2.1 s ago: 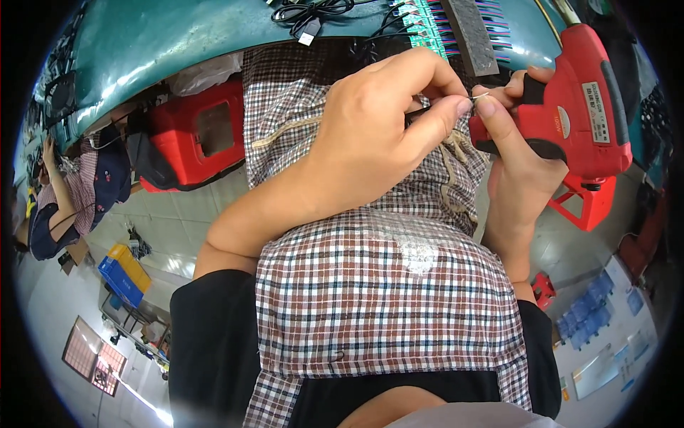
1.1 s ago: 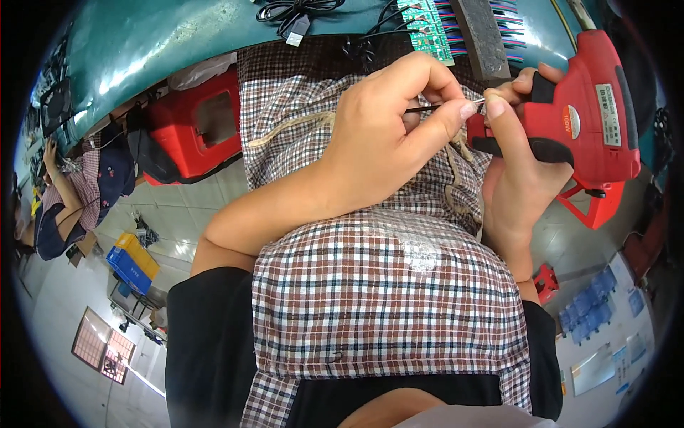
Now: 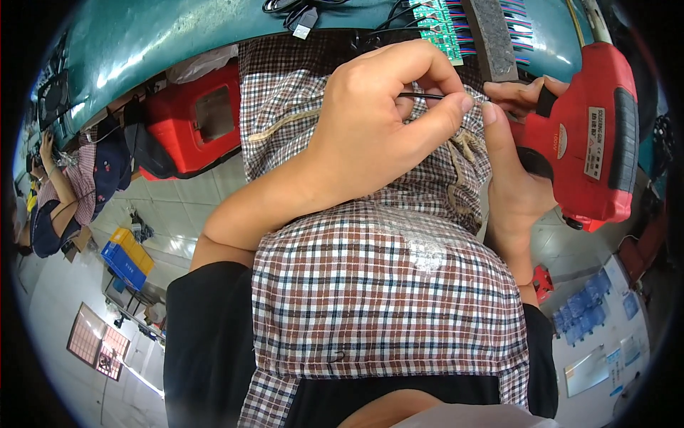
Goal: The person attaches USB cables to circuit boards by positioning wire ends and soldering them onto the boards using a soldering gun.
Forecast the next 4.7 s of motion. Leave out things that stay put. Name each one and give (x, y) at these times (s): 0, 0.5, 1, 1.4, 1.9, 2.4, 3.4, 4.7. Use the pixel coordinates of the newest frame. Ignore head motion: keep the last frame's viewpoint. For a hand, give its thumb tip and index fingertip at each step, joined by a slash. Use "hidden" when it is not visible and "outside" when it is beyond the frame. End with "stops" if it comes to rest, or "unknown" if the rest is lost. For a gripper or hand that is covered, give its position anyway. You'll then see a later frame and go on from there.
red soldering gun: (601, 110) (601, 113) (587, 186) (554, 192) (550, 184) (561, 192) (565, 200) (585, 176)
coiled black USB cable: (369, 41) (367, 46) (401, 43) (406, 45) (409, 47) (409, 46) hidden (366, 75)
left hand: (459, 102)/(449, 93) (457, 123)/(453, 110) (427, 41)/(418, 35) (426, 37)/(417, 33) (410, 43)/(405, 40) (412, 37)/(404, 36) (422, 47)/(408, 44) outside
right hand: (483, 109)/(529, 73) (492, 132)/(544, 91) (533, 201)/(547, 165) (507, 210)/(515, 192) (503, 203)/(512, 197) (511, 207)/(518, 195) (511, 212)/(518, 210) (544, 183)/(546, 172)

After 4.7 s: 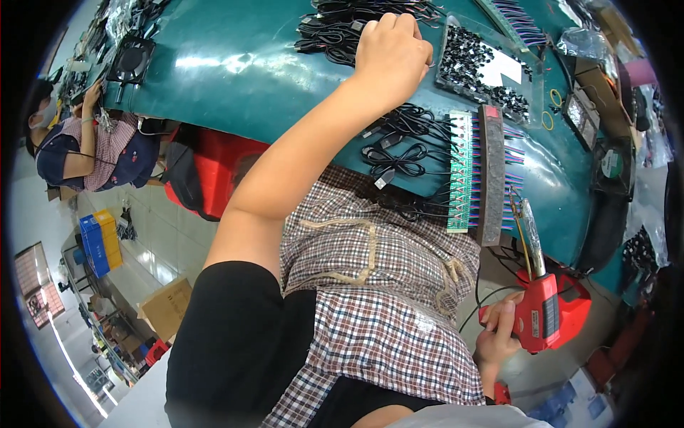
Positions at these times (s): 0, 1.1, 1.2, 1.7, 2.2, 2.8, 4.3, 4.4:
red soldering gun: (540, 296) (549, 248) (549, 246) (552, 259) (511, 316) (503, 318) (507, 323) (509, 323)
coiled black USB cable: hidden (437, 238) (436, 241) (429, 246) (429, 218) hidden hidden hidden
left hand: (422, 61)/(422, 58) (464, 240)/(460, 235) (461, 244)/(460, 239) (449, 244)/(449, 239) (443, 213)/(436, 212) (445, 211)/(438, 210) (442, 214)/(436, 210) (442, 217)/(438, 213)
right hand: (508, 302)/(511, 294) (465, 256)/(507, 231) (469, 254)/(508, 232) (484, 273)/(518, 249) (470, 328)/(484, 310) (461, 329)/(466, 317) (467, 330)/(475, 328) (470, 332)/(480, 321)

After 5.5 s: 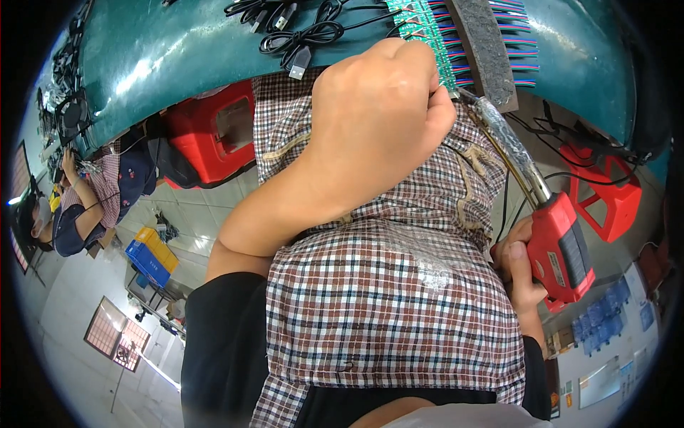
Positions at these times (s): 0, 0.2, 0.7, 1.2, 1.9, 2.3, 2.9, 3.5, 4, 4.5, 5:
red soldering gun: (556, 227) (551, 225) (564, 236) (603, 225) (628, 139) (638, 78) (546, 4) (586, 18) (590, 30) (596, 39) (592, 40)
coiled black USB cable: hidden hidden hidden hidden (401, 106) (376, 93) (376, 93) (376, 93) hidden hidden hidden
green circuit board strip with colored wires: (424, 30) (424, 30) (424, 30) (424, 30) (424, 30) (424, 30) (424, 30) (424, 30) (405, 6) (127, 56) (108, 50)
dark metal weight bar: (483, 37) (483, 37) (483, 37) (483, 37) (483, 37) (483, 37) (462, 3) outside (563, 13) (572, 23) (573, 20)
left hand: (432, 88)/(420, 86) (430, 89)/(421, 89) (429, 89)/(419, 89) (429, 93)/(418, 91) (409, 95)/(403, 88) unknown
right hand: (505, 243)/(510, 240) (506, 243)/(511, 237) (512, 247)/(519, 240) (557, 225)/(559, 217) (575, 142)/(580, 115) (577, 83)/(588, 61) (480, 44)/(531, 14) (514, 31)/(576, 21) (557, 46)/(596, 43) (571, 59)/(604, 55) (571, 65)/(603, 57)

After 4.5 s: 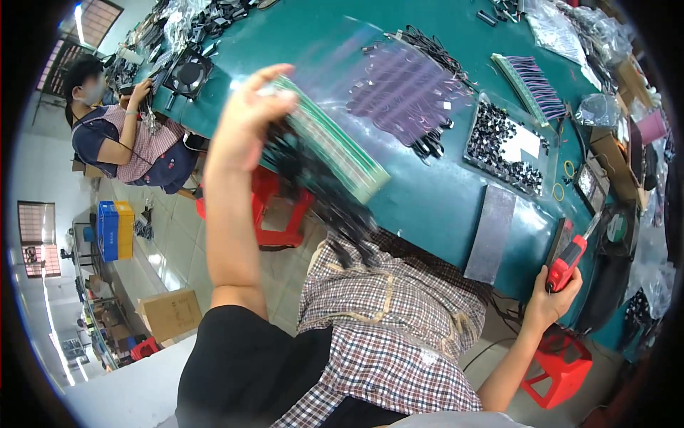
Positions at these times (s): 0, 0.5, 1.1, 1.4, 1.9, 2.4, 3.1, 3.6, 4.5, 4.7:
red soldering gun: (572, 255) (568, 256) (559, 255) (560, 254) (583, 279) (529, 247) (547, 240) (532, 233) (578, 291) (583, 323)
green circuit board strip with colored wires: (331, 139) (262, 68) stops
dark metal weight bar: (558, 246) (560, 244) (562, 239) (563, 241) (559, 273) (505, 237) (503, 240) (501, 238) (497, 246) (497, 246)
green circuit board strip with colored wires: (519, 88) (519, 88) (521, 94) (521, 42) (466, 233) (472, 235) (476, 239) (474, 239) stops
left hand: (292, 97)/(289, 69) (291, 84)/(276, 71) (517, 93)/(524, 91) (543, 75)/(539, 70) (461, 251)/(456, 241) (465, 251)/(463, 245) (472, 253)/(465, 245) (470, 256)/(459, 246) (495, 140)/(491, 132) (490, 148)/(487, 141)
right hand: (547, 270)/(572, 266) (545, 274)/(570, 268) (539, 276)/(565, 269) (540, 276)/(565, 269) (544, 280)/(573, 283) (493, 259)/(533, 251) (496, 256)/(536, 246) (491, 254)/(529, 242) (524, 295)/(552, 283) (534, 320)/(558, 308)

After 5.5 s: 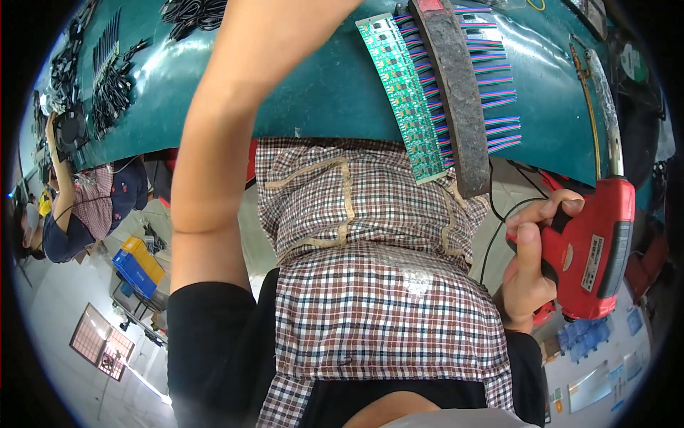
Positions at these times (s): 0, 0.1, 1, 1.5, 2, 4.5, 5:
red soldering gun: (604, 227) (599, 232) (563, 221) (558, 206) (557, 204) (562, 206) (567, 203)
left hand: outside (379, 1)/outside (370, 57)/(368, 48) (373, 58)/(369, 47) (377, 62)/(376, 51) (364, 60)/(369, 51) (367, 62)/(372, 53)
right hand: (523, 223)/(562, 194) (520, 234)/(558, 200) (488, 252)/(512, 206) (490, 234)/(508, 207) (495, 227)/(505, 214) (496, 230)/(511, 219) (501, 226)/(513, 216)

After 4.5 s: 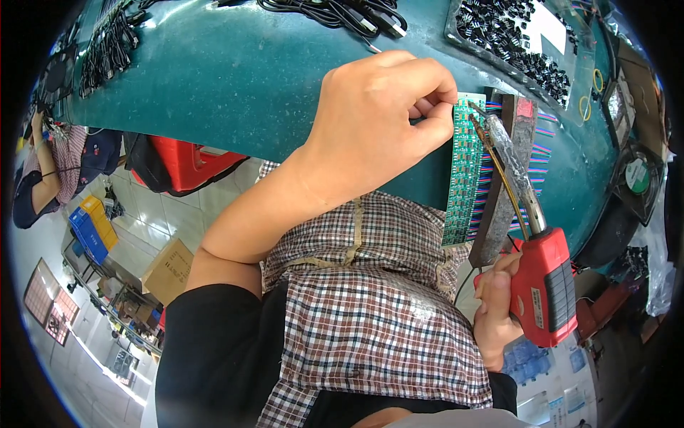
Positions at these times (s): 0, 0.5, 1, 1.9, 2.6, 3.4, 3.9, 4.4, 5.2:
red soldering gun: (545, 267) (550, 267) (550, 265) (574, 283) (569, 286) (538, 280) (530, 265) (531, 262) (537, 266)
small black electronic component: (455, 104) (458, 106) (451, 106) (440, 105) (440, 105) (440, 105) hidden hidden hidden
small black electronic component: hidden hidden hidden hidden outside (441, 125) (444, 115) stops
right hand: (490, 276)/(502, 269) (494, 274)/(504, 267) (496, 272)/(503, 271) (527, 278)/(531, 268) (522, 282)/(537, 262) (485, 283)/(492, 274) (476, 275)/(487, 261) (479, 271)/(488, 266) (482, 273)/(491, 268)

